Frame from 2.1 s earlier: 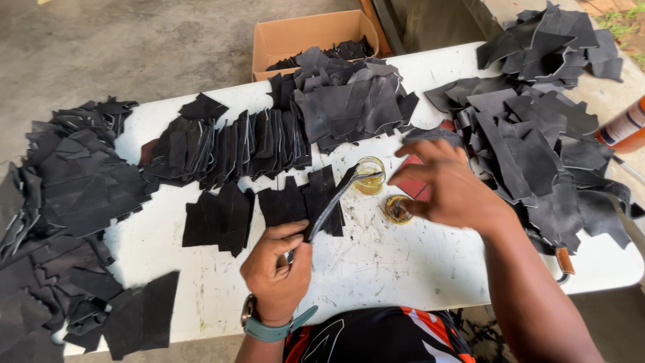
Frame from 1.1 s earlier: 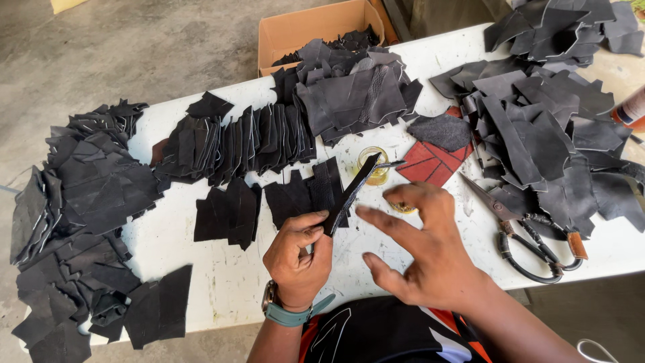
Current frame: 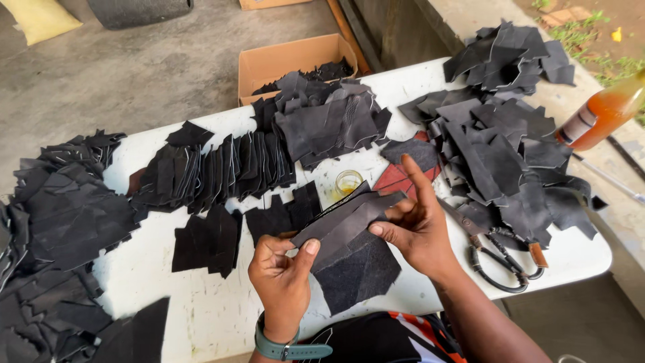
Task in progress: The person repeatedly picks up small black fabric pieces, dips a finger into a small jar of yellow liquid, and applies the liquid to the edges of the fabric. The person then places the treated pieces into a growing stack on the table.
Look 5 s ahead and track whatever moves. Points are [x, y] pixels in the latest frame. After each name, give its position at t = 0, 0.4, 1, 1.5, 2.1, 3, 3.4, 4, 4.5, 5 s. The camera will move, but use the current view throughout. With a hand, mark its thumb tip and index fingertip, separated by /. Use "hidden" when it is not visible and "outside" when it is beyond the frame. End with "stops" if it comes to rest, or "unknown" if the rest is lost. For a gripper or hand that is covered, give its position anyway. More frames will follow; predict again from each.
bunch of black leather pieces: [349, 242] [351, 235] [355, 226] [356, 230] [354, 225] [359, 235] [340, 219] [343, 222] [344, 230] [340, 230]
left hand: [312, 239]/[294, 246] [319, 237]/[304, 242] [335, 251]/[318, 252] [346, 242]/[342, 229] [332, 238]/[326, 240] [345, 239]/[334, 241] [329, 236]/[321, 240] [320, 242]/[318, 246] [322, 240]/[312, 249] [323, 240]/[312, 248]
right hand: [372, 230]/[408, 161] [378, 216]/[408, 158] [384, 214]/[395, 164] [389, 206]/[393, 169] [392, 201]/[398, 167] [382, 206]/[388, 170] [359, 256]/[356, 211] [375, 237]/[372, 195] [387, 225]/[382, 189] [368, 229]/[369, 190]

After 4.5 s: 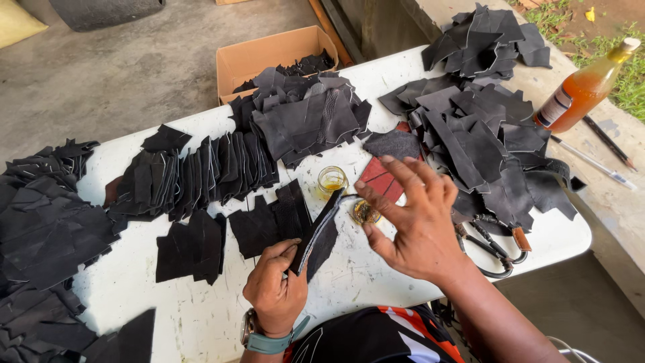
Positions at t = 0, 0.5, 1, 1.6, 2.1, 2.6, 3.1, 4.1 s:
bunch of black leather pieces: [319, 238] [315, 238] [306, 241] [243, 253] [250, 242] [228, 238] [234, 228] [234, 228]
bunch of black leather pieces: [192, 248] [192, 248] [192, 248] [192, 248] [192, 248] [179, 243] [167, 247] [244, 277]
left hand: [301, 246]/[292, 257] [303, 246]/[291, 255] [288, 246]/[278, 249] [245, 243]/[245, 220] [262, 226]/[258, 203] [206, 256]/[190, 242] [199, 264]/[175, 250] [195, 277]/[210, 259]
right hand: [366, 227]/[358, 190] [347, 233]/[345, 193] [352, 235]/[356, 179] [371, 231]/[384, 175] [294, 253]/[273, 199] [279, 242]/[256, 194] [277, 244]/[254, 195] [291, 221]/[292, 171]

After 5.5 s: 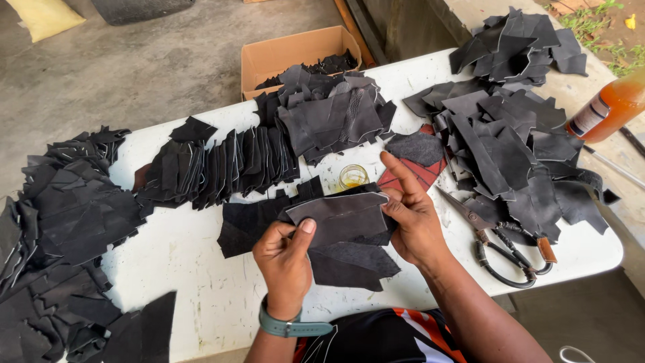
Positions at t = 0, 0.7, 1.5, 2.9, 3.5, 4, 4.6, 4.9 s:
bunch of black leather pieces: [343, 234] [344, 234] [344, 247] [318, 248] [331, 245] [331, 247] [329, 249] [327, 250]
left hand: [310, 224]/[305, 239] [323, 237]/[305, 226] [336, 247]/[324, 239] [304, 257]/[304, 246] [322, 253]/[320, 242] [316, 254]/[315, 243] stops
right hand: [380, 206]/[385, 159] [381, 220]/[389, 178] [382, 221]/[385, 179] [378, 222]/[359, 194] [378, 264]/[352, 217] [373, 253]/[359, 212] [363, 264]/[342, 221] [375, 250]/[361, 202]

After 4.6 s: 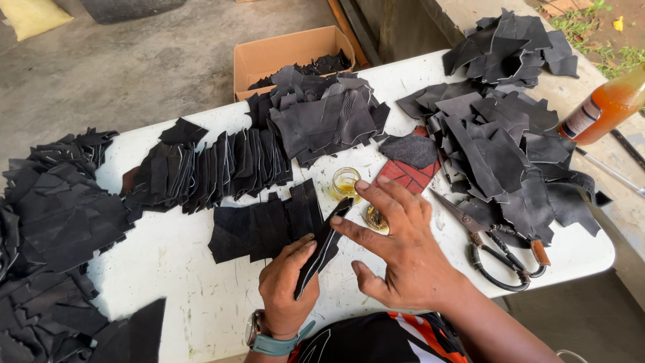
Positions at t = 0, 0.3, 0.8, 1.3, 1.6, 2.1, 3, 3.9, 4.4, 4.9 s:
bunch of black leather pieces: [322, 246] [320, 248] [320, 246] [298, 242] [308, 236] [320, 238] [327, 232] [330, 238] [328, 237] [336, 242]
left hand: [310, 253]/[308, 242] [306, 252]/[304, 242] [308, 251]/[305, 238] [288, 255]/[278, 250] [297, 250]/[290, 240] [312, 246]/[309, 239] [315, 243]/[312, 230] [318, 245]/[313, 239] [316, 246]/[310, 237] [316, 250]/[317, 239]
right hand: [357, 261]/[336, 217] [370, 246]/[354, 198] [356, 269]/[336, 228] [363, 204]/[344, 195] [370, 218]/[348, 194] [366, 295]/[330, 232] [353, 277]/[334, 217] [343, 284]/[329, 226] [347, 282]/[328, 241] [370, 246]/[360, 203]

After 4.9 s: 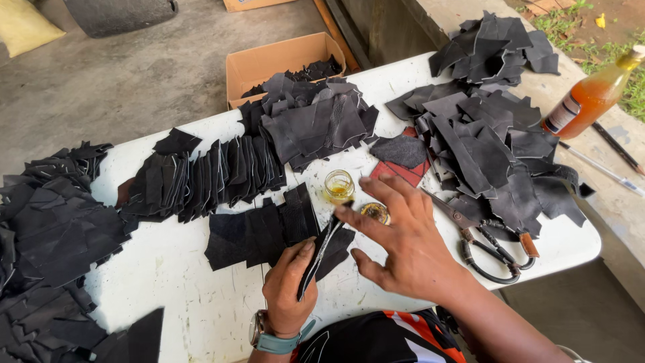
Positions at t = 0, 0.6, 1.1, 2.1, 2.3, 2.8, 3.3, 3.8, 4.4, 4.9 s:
bunch of black leather pieces: [326, 246] [334, 247] [342, 244] [328, 239] [325, 243] [281, 245] [311, 229] [309, 235] [287, 241] [317, 233]
left hand: [308, 255]/[307, 244] [321, 250]/[316, 245] [324, 255]/[307, 242] [321, 251]/[312, 252] [318, 253]/[310, 255] [260, 260]/[251, 258] [297, 247]/[289, 247] [295, 247]/[283, 253] [274, 255]/[265, 260] [307, 247]/[296, 250]
right hand: [359, 249]/[346, 207] [352, 258]/[372, 197] [360, 222]/[384, 159] [347, 261]/[356, 201] [337, 286]/[328, 241] [350, 203]/[341, 184] [354, 198]/[346, 185] [336, 254]/[334, 222] [357, 207]/[345, 200] [360, 305]/[325, 247]

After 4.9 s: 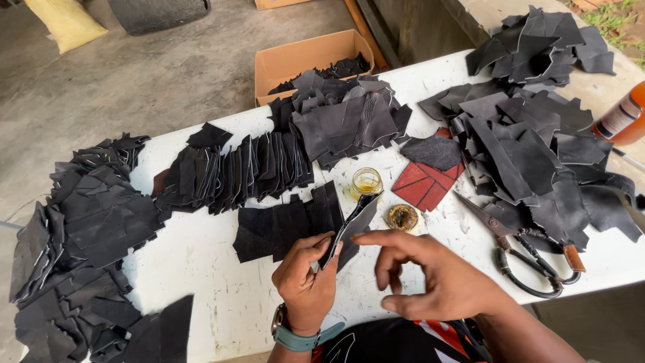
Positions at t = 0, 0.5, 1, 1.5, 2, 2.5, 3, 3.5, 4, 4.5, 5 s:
bunch of black leather pieces: [349, 230] [356, 224] [355, 229] [355, 223] [354, 225] [308, 226] [310, 233] [337, 224] [332, 227] [328, 230] [332, 245]
left hand: [337, 243]/[327, 246] [341, 241]/[330, 245] [339, 242]/[329, 247] [337, 244]/[327, 248] [336, 246]/[324, 252] [288, 243]/[278, 251] [293, 247]/[283, 254] [323, 240]/[313, 243] [318, 247]/[309, 249] [313, 251]/[306, 257] [311, 251]/[298, 250]
right hand: [390, 305]/[357, 245] [374, 280]/[349, 230] [371, 276]/[350, 232] [365, 307]/[341, 258] [364, 284]/[340, 240] [386, 206]/[366, 183] [392, 189]/[355, 186] [365, 293]/[332, 245] [356, 288]/[331, 242] [366, 248]/[347, 208] [368, 235]/[376, 160]

